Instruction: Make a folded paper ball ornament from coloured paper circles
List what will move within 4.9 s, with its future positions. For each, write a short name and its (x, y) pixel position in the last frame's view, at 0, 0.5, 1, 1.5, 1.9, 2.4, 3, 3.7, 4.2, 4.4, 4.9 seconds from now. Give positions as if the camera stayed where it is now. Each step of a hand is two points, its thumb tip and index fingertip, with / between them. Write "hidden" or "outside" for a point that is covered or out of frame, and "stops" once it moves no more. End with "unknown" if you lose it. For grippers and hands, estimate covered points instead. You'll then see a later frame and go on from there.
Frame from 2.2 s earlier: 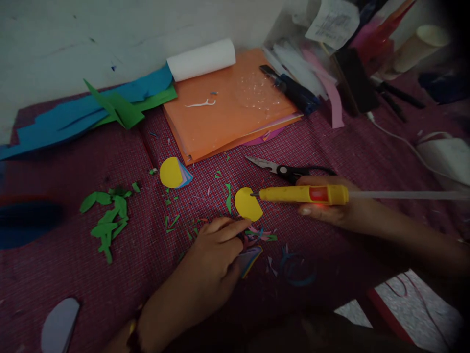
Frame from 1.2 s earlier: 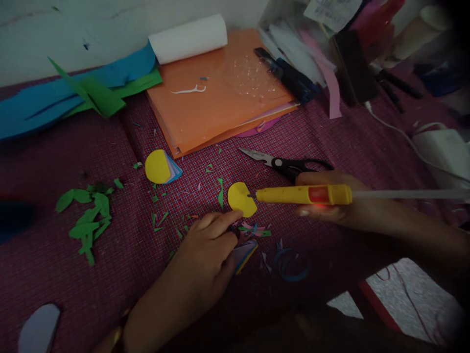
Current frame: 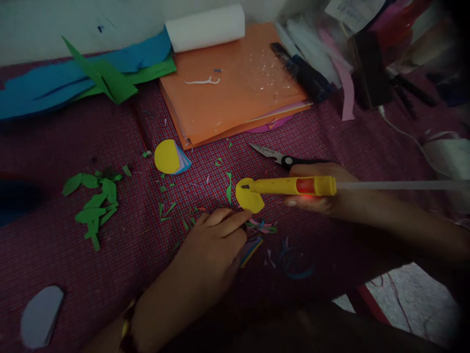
yellow hot glue gun: (305, 186) (319, 187) (323, 198) (329, 205) (316, 207) (305, 182) (308, 187) (369, 172) (352, 173) (363, 185) (363, 185)
lilac-topped stack of coloured paper circles: (250, 250) (251, 250) (250, 250) (251, 248) (251, 249) (251, 249) (251, 248) (232, 225) (214, 211) (219, 218) (231, 248)
left hand: (243, 245)/(248, 245) (241, 244)/(246, 246) (241, 243)/(244, 248) (242, 244)/(245, 247) (243, 243)/(244, 248) (240, 243)/(244, 247) (240, 243)/(245, 246) (235, 230)/(239, 219) (219, 222)/(215, 208) (222, 231)/(218, 217) (234, 256)/(232, 234)
right hand: (277, 203)/(299, 193) (287, 200)/(309, 193) (295, 213)/(312, 204) (304, 221)/(320, 211) (292, 223)/(307, 212) (281, 198)/(298, 189) (283, 204)/(303, 194) (353, 181)/(357, 160) (366, 189)/(364, 172) (333, 245)/(313, 224) (256, 302)/(242, 250)

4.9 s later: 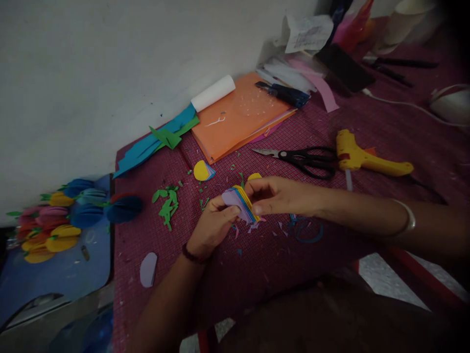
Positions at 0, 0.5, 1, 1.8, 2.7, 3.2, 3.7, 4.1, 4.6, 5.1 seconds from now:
lilac-topped stack of coloured paper circles: (239, 204) (240, 206) (243, 205) (254, 214) (259, 209) stops
yellow paper circle: hidden (248, 197) (262, 161) (256, 186) (260, 183) stops
left hand: (242, 208)/(243, 202) (242, 210)/(244, 203) (237, 210)/(244, 205) (246, 214)/(256, 211) (248, 210)/(258, 205) (250, 207)/(259, 204) stops
right hand: (249, 216)/(248, 207) (246, 201)/(253, 202) (263, 161)/(266, 151) (276, 176)/(270, 182) (273, 182)/(264, 185) (274, 182)/(263, 182) (274, 181)/(260, 182) (273, 181)/(260, 181) stops

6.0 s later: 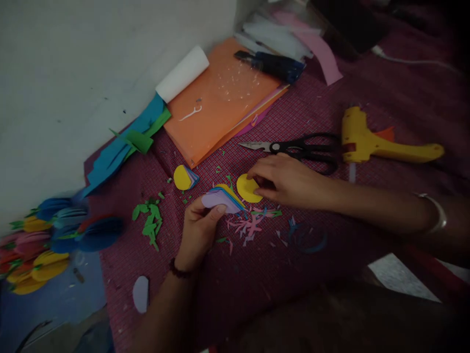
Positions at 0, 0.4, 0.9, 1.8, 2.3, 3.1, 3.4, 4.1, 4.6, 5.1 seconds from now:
yellow hot glue gun: (373, 144) (361, 138) (429, 121) (306, 169) (298, 163) (294, 177) (288, 162) (287, 180) (372, 110) (382, 121)
lilac-topped stack of coloured paper circles: (222, 200) (233, 210) (260, 228) (261, 216) (263, 218) (264, 217) (264, 218) (263, 217) (225, 209) (238, 241)
left hand: (227, 206)/(226, 200) (235, 215)/(237, 210) (254, 232)/(262, 232) (253, 221)/(259, 218) (253, 223)/(260, 220) (252, 222)/(260, 218) (252, 222)/(259, 218) (253, 222)/(260, 218) (230, 215)/(230, 206) (242, 247)/(238, 230)
right hand: (257, 188)/(252, 182) (374, 152)/(367, 121) (382, 146)/(378, 127) (290, 189)/(290, 172) (283, 184)/(285, 167) (280, 196)/(280, 178) (273, 184)/(277, 165) (276, 199)/(277, 182) (364, 129)/(386, 82) (264, 281)/(261, 243)

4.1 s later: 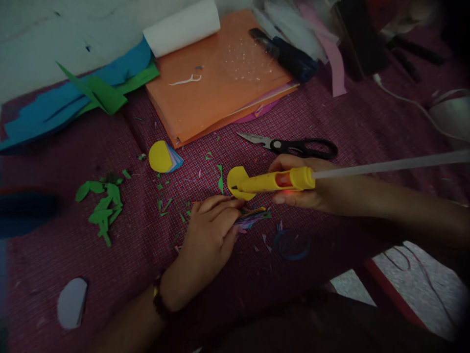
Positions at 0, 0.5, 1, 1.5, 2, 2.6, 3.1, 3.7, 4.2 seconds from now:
yellow hot glue gun: (283, 180) (363, 129) (370, 141) stops
lilac-topped stack of coloured paper circles: (250, 217) (212, 202) (231, 246) (230, 241) (230, 239) (229, 234) (237, 239) (242, 241) (235, 219)
yellow paper circle: hidden hidden hidden hidden hidden (239, 224) (246, 174) (232, 197) (239, 185)
left hand: (238, 221)/(246, 218) (218, 211)/(218, 199) (232, 253)/(226, 230) (228, 243)/(229, 231) (229, 241)/(229, 231) (228, 242)/(232, 226) (218, 238)/(234, 234) (217, 240)/(240, 235) (231, 218)/(240, 221)
right hand: (271, 199)/(272, 181) (353, 146)/(381, 106) (279, 316)/(258, 250) (259, 286)/(241, 245) (260, 295)/(242, 247) (243, 249)/(246, 237) (252, 174)/(250, 155) (274, 164)/(265, 165) (262, 186)/(251, 184)

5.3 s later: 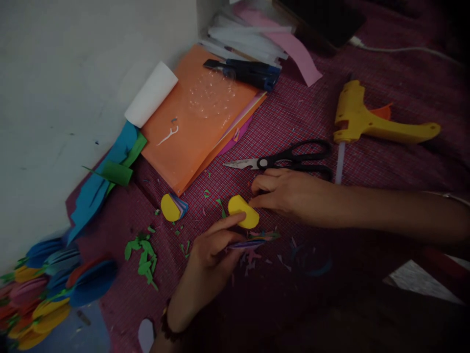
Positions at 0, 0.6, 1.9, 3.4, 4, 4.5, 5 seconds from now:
lilac-topped stack of coloured paper circles: (246, 244) (247, 240) (237, 264) (239, 279) (263, 262) (199, 258) (193, 263)
left hand: (245, 245)/(252, 246) (242, 242)/(250, 244) (232, 267)/(236, 268) (242, 279)/(242, 267) (256, 266)/(264, 260) (205, 259)/(198, 253) (196, 259)/(196, 259)
right hand: (263, 209)/(251, 209) (263, 207)/(251, 210) (260, 208)/(243, 208) (271, 192)/(295, 194) (267, 211)/(262, 215) (257, 205)/(252, 203) (243, 205)/(237, 196)

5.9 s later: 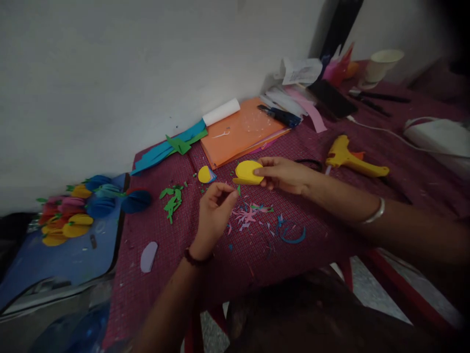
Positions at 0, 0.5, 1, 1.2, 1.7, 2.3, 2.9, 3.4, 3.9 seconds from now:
yellow paper circle: (250, 173) (244, 184) (246, 194) (247, 198) (247, 201) (242, 191) (245, 193) (246, 191) (250, 196)
yellow paper circle: (250, 173) (243, 184) (246, 193) (246, 198) (246, 201) (242, 191) (245, 193) (246, 191) (251, 195)
left hand: (239, 192)/(235, 192) (241, 190)/(238, 189) (242, 195)/(240, 197) (239, 193)/(239, 197) (242, 197)/(240, 201) (250, 198)/(251, 201) (249, 200)/(248, 206) (247, 200)/(245, 204) (245, 206)/(244, 187)
right hand: (250, 175)/(258, 171) (243, 199)/(245, 193) (245, 191)/(250, 191) (244, 196)/(251, 197) (245, 197)/(248, 192) (249, 196)/(252, 196) (253, 195)/(254, 201) (256, 189)/(258, 193) (258, 194)/(263, 196)

